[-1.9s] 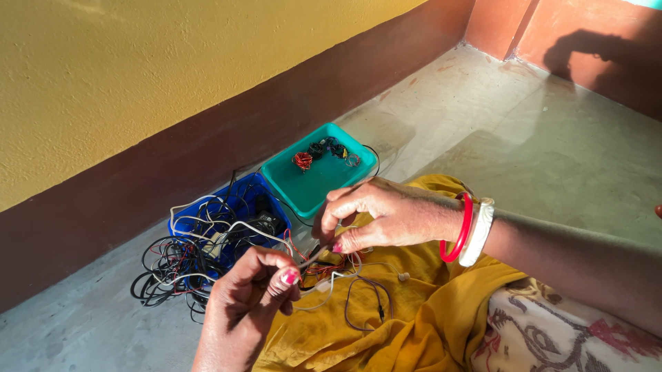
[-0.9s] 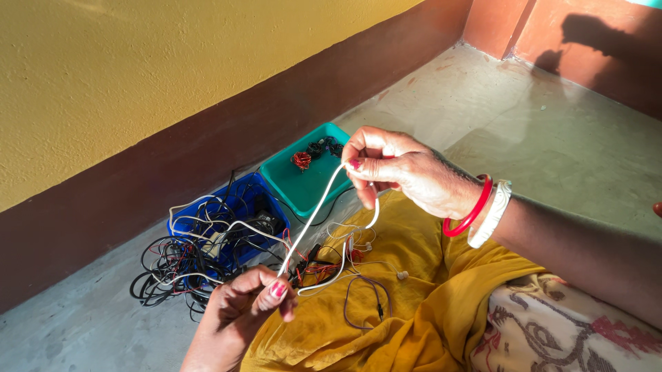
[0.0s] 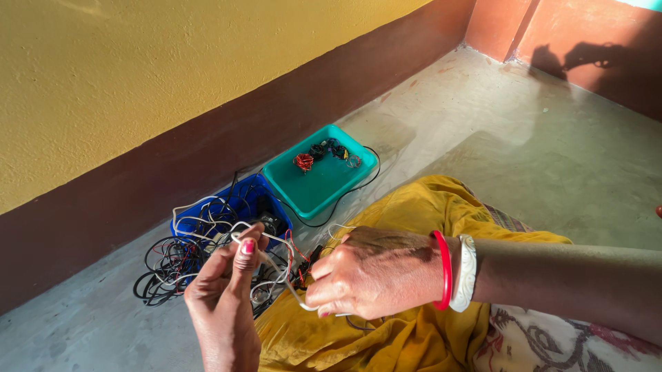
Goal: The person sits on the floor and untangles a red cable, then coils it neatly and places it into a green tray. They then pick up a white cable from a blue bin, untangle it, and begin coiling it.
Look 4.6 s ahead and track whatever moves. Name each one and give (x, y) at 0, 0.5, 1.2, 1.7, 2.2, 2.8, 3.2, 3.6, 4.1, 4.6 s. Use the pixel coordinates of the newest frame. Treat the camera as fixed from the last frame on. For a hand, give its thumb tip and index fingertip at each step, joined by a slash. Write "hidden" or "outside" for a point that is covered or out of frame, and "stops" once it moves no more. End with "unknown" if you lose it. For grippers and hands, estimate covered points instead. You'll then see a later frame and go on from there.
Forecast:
white earphone cable: (287, 283) (289, 282) (319, 273) (303, 261) (278, 265) (290, 257) (324, 279) (332, 300) (289, 284) (267, 256)
left hand: (248, 243)/(257, 241) (229, 248)/(243, 230) (321, 295)/(344, 289) (282, 285)/(308, 288) (244, 265)/(254, 229) (285, 260)/(278, 229) (324, 288)/(342, 283) (325, 300)/(352, 291) (273, 284)/(297, 252) (250, 257)/(252, 224)
right hand: (324, 321)/(331, 303) (326, 323)/(331, 305) (325, 261)/(322, 258) (326, 242)/(317, 246) (320, 258)/(318, 257) (332, 309)/(342, 291) (324, 290)/(339, 271) (318, 275)/(328, 262) (316, 257)/(313, 267) (332, 284)/(324, 288)

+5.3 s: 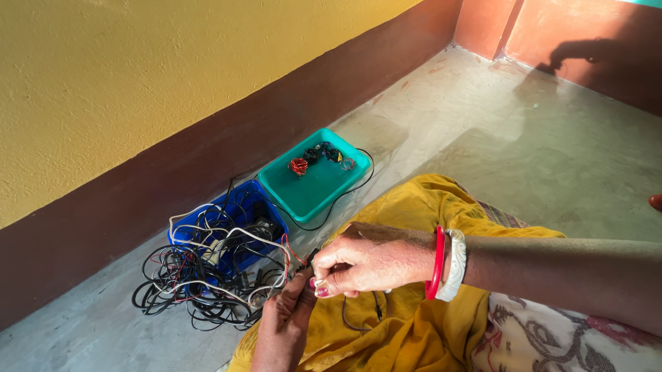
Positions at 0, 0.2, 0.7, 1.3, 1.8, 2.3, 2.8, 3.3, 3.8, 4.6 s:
white earphone cable: (316, 282) (316, 282) (318, 292) (298, 278) (291, 258) (309, 275) (316, 300) (263, 276) (273, 255) (316, 291)
left hand: (317, 286)/(322, 269) (316, 287)/(333, 287) (307, 291)/(335, 290) (290, 286)/(301, 248) (298, 271)/(290, 234) (311, 296)/(320, 274) (310, 305)/(333, 276) (254, 285)/(266, 238) (282, 270)/(273, 233) (307, 295)/(334, 276)
right hand: (323, 293)/(339, 290) (323, 279)/(334, 280) (324, 267)/(327, 269) (326, 268)/(322, 276) (341, 291)/(332, 296) (318, 284)/(328, 282) (313, 271)/(322, 263) (315, 270)/(313, 274) (324, 309)/(336, 301) (317, 266)/(315, 269)

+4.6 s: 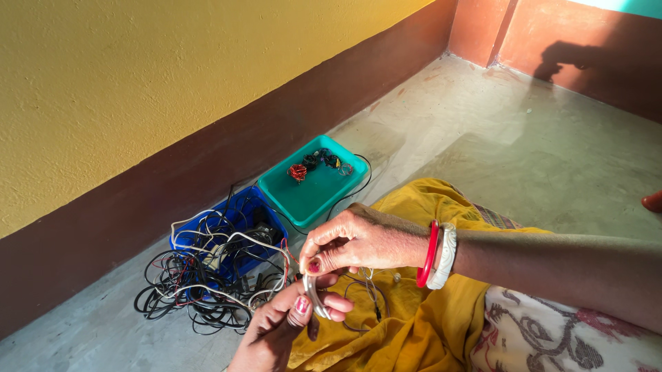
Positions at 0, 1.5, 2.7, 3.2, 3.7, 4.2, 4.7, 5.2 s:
white earphone cable: (313, 295) (247, 259) (75, 288) (254, 264) (233, 261) (278, 250) (312, 299) (238, 259)
left hand: (304, 299)/(331, 280) (246, 266)/(239, 234) outside (248, 280)/(277, 247) (220, 272)/(249, 227) (288, 268)/(294, 235) (294, 303)/(341, 286) (218, 266)/(242, 214)
right hand: (314, 270)/(312, 273) (323, 291)/(332, 287) (372, 227)/(367, 223) (324, 298)/(272, 232) (298, 300)/(289, 295) (316, 290)/(316, 278) (314, 257)/(307, 258) (321, 273)/(308, 273)

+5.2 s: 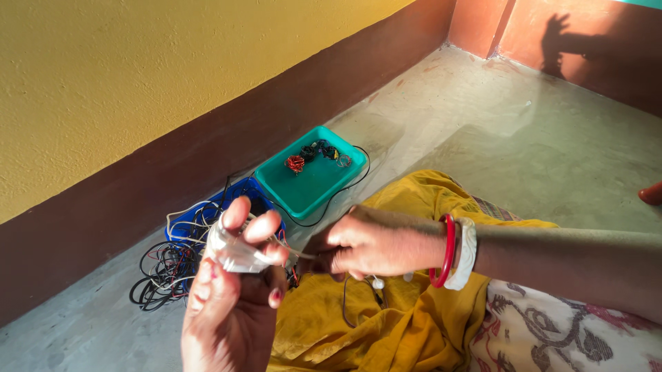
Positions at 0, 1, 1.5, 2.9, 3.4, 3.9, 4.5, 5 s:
white earphone cable: (237, 254) (314, 285) (296, 248) (345, 279) (357, 285) (341, 272) (318, 254) (334, 269)
left hand: (217, 262)/(241, 208) (290, 278)/(336, 284) (262, 268)/(288, 281) (336, 285)/(360, 288) (343, 292)/(364, 304) (321, 281)/(337, 295) (295, 267)/(313, 278) (312, 269)/(333, 287)
right hand: (322, 269)/(308, 269) (324, 249)/(311, 248) (310, 255)/(291, 249) (359, 272)/(350, 266) (388, 265)/(370, 253) (350, 245)/(343, 246) (334, 259)/(296, 219) (337, 263)/(318, 253)

